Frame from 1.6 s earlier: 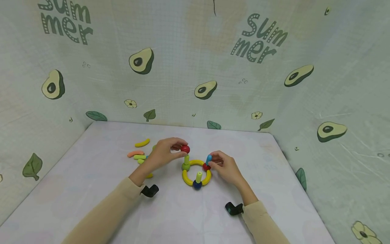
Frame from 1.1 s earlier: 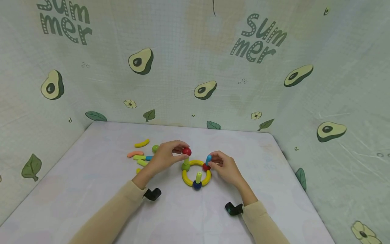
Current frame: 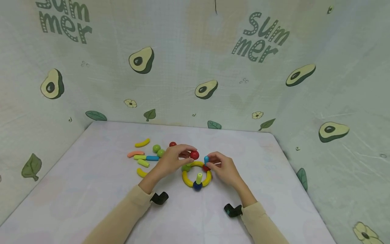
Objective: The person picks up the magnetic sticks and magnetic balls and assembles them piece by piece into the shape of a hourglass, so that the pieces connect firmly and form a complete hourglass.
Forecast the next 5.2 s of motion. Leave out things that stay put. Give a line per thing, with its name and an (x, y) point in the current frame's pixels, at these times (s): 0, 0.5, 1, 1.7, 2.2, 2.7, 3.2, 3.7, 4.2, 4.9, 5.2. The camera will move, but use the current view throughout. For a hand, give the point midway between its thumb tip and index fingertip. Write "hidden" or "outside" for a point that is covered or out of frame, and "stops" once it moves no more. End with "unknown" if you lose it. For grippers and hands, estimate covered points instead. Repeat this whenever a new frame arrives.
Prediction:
red magnetic ball: (194, 155) (197, 156) (198, 156) (198, 156) (198, 156) (200, 157) (200, 157) (205, 155) stops
left hand: (195, 157) (198, 158) (199, 158) (199, 159) (198, 159) (199, 159) (197, 159) (200, 170) (201, 173) (201, 167) (201, 163)

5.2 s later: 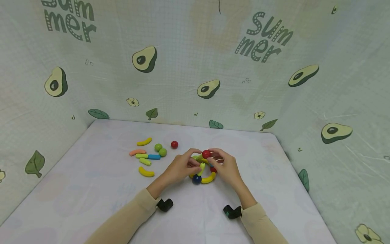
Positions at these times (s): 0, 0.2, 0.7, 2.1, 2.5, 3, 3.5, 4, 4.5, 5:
light green magnetic stick: (145, 161) (145, 161) (145, 161) (145, 161) (145, 161) (145, 161) (147, 162) (148, 161) (164, 153) (188, 149)
left hand: (203, 163) (203, 163) (202, 164) (200, 164) (185, 155) (149, 157) (146, 164) (147, 163) (163, 157) (188, 152)

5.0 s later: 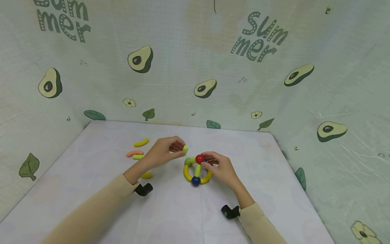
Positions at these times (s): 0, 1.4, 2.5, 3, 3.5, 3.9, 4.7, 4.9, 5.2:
light green magnetic stick: (185, 149) (201, 151) stops
green magnetic ball: (160, 153) (160, 153) (160, 153) (160, 153) (160, 153) (161, 153) (172, 150) (179, 147) (189, 145)
left hand: (185, 153) (200, 153) (202, 154) (185, 148) (166, 149) (163, 155) (174, 152) (180, 149) (190, 146)

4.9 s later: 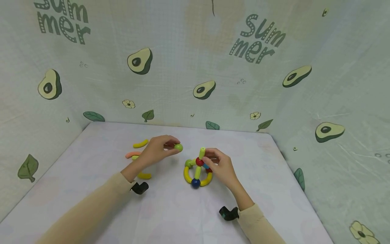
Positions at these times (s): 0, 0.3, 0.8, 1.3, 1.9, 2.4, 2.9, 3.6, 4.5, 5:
green magnetic ball: (179, 148) (189, 146) (200, 144) (203, 145) (204, 145) (205, 146) (209, 146) (214, 149) stops
left hand: (179, 150) (189, 147) (200, 145) (204, 146) (204, 146) (202, 148) (195, 145) (161, 148) (151, 161) (152, 163)
right hand: (203, 156) (203, 156) (204, 156) (204, 156) (208, 149) (207, 148) (210, 148) (216, 150) stops

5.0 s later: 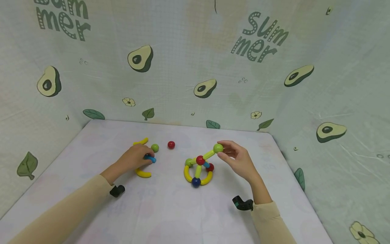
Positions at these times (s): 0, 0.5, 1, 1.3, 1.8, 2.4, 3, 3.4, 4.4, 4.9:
blue magnetic stick: (151, 158) (155, 156) (163, 148) (172, 148) (190, 148) (199, 150) stops
left hand: (152, 162) (154, 160) (164, 152) (172, 151) (191, 152) (201, 152) (205, 154) (206, 155) (204, 154) (203, 152)

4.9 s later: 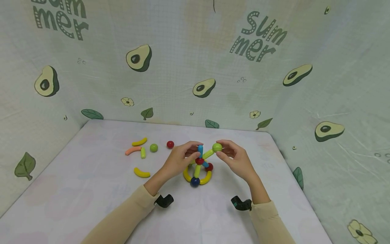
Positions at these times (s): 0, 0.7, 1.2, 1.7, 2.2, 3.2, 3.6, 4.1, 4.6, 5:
red magnetic ball: (170, 144) (170, 144) (170, 144) (170, 144) (170, 144) (170, 144) (170, 144) (172, 143) (176, 139) (182, 134)
left hand: (202, 151) (203, 152) (203, 153) (203, 153) (202, 153) (173, 143) (173, 146) (175, 145) (179, 141) (184, 137)

